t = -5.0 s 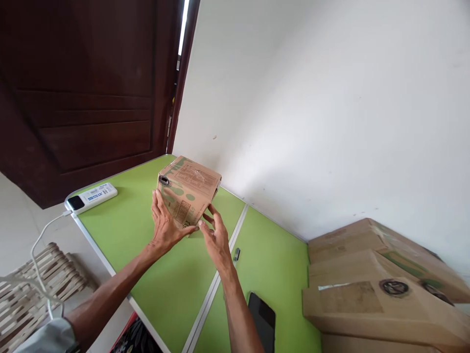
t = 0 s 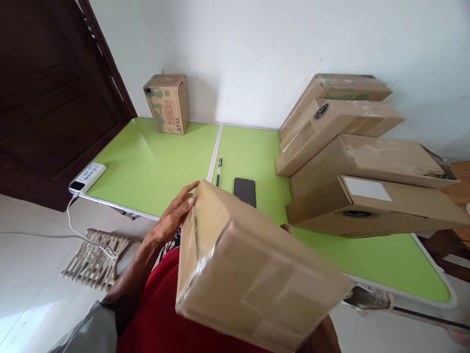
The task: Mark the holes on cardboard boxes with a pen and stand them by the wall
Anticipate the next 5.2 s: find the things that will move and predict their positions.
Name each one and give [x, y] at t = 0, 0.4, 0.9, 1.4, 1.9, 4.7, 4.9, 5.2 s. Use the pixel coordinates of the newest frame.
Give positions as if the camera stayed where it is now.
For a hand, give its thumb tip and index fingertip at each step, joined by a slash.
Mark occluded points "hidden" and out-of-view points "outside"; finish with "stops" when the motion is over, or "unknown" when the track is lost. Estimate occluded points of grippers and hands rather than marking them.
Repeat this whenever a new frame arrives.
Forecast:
plain cardboard box with corner hole: [250, 270] [210, 247] [198, 257] [195, 256] [191, 258] stops
left hand: [195, 195]/[201, 183] [181, 188]/[197, 189] [180, 194]/[194, 189] [181, 200]/[188, 192] [180, 203]/[187, 195] unknown

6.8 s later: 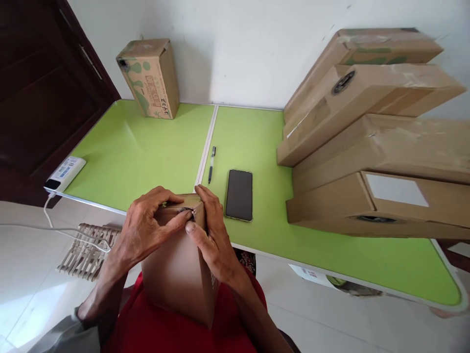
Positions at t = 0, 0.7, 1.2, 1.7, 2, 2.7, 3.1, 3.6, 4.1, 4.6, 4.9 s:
plain cardboard box with corner hole: [180, 261] [186, 254] [186, 255] [183, 251] [182, 254] [184, 254] [184, 251] stops
black and clear pen: [211, 165] [211, 165] [211, 165] [213, 164] [213, 163] [249, 195] [257, 206] [241, 213] [237, 215] [239, 215] [246, 216]
left hand: [185, 209]/[185, 206] [187, 210]/[188, 207] [200, 204]/[194, 206] [201, 202]/[193, 205] [201, 201]/[192, 203] [196, 208]/[192, 198] [195, 217]/[192, 197] [201, 223]/[193, 195] [204, 221]/[190, 197] stops
right hand: [187, 220]/[195, 187] [199, 220]/[199, 191] [216, 176]/[217, 180] unknown

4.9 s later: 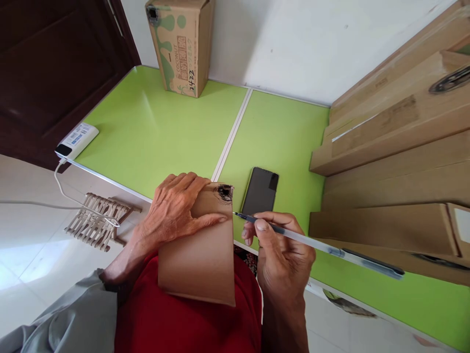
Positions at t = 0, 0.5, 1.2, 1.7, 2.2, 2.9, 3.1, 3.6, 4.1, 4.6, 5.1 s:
plain cardboard box with corner hole: [197, 245] [197, 246] [194, 246] [191, 244] [192, 240] [191, 241] [192, 242] [191, 241] [192, 242] [195, 244] [185, 246]
black and clear pen: [316, 244] [324, 242] [325, 257] [370, 213] [249, 173] [231, 187] stops
black smartphone: [259, 193] [259, 193] [259, 193] [259, 193] [259, 193] [258, 191] [260, 193] [263, 203] [263, 208] [321, 222] [229, 253]
left hand: [224, 215]/[210, 188] [228, 229]/[212, 187] [202, 214]/[216, 187] [202, 215]/[214, 186] [202, 210]/[204, 187] [203, 210]/[201, 188] [203, 210]/[200, 187] [202, 207]/[199, 186] [202, 203]/[198, 185] [205, 201]/[201, 187] [200, 201]/[199, 190]
right hand: [253, 218]/[252, 218] [260, 217]/[256, 220] [261, 220]/[256, 212] [333, 199]/[316, 213] [241, 192]/[242, 201] [245, 200]/[272, 197] [244, 203]/[271, 203] [246, 211]/[277, 209] [257, 214]/[268, 217] [332, 243]/[291, 219] [271, 242]/[215, 236]

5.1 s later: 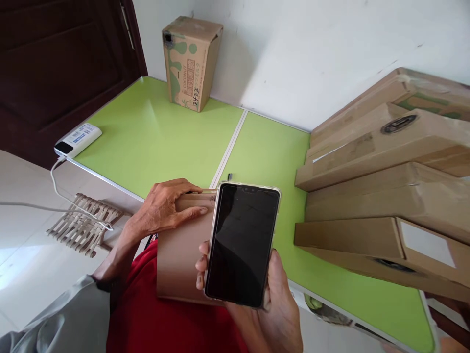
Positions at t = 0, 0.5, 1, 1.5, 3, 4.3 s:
plain cardboard box with corner hole: [187, 248] [190, 249] [198, 248] [199, 245] [188, 249] [283, 94]
black smartphone: [242, 245] [250, 240] [288, 222] [272, 223] [265, 224] [265, 224]
left hand: [203, 205]/[201, 195] [205, 206]/[202, 195] [203, 197]/[198, 189] [188, 186]/[183, 171] [156, 197]/[167, 188] [196, 192]/[199, 188]
right hand: [269, 242]/[219, 237] [280, 239]/[233, 229] [314, 222]/[278, 210] [282, 220]/[272, 224] [222, 246]/[219, 219] [298, 83]/[298, 88]

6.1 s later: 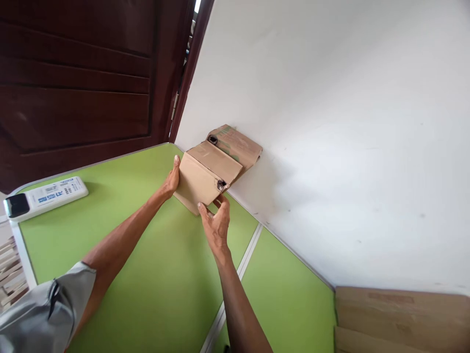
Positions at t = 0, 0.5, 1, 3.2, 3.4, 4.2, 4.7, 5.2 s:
left hand: [177, 154]/[186, 160] [165, 184]/[178, 185] unknown
right hand: [199, 202]/[215, 192] outside/[213, 321] unknown

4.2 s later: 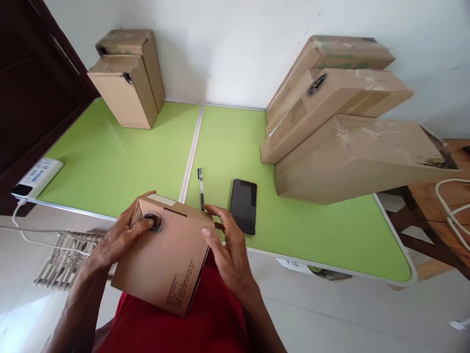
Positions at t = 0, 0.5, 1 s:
cardboard box with white label: [164, 253] [148, 251] [170, 262]
left hand: [154, 215]/[152, 195] [139, 212]/[139, 194] [157, 216]/[160, 206]
right hand: [204, 225]/[204, 206] [244, 213]/[256, 209] [217, 199]/[220, 191]

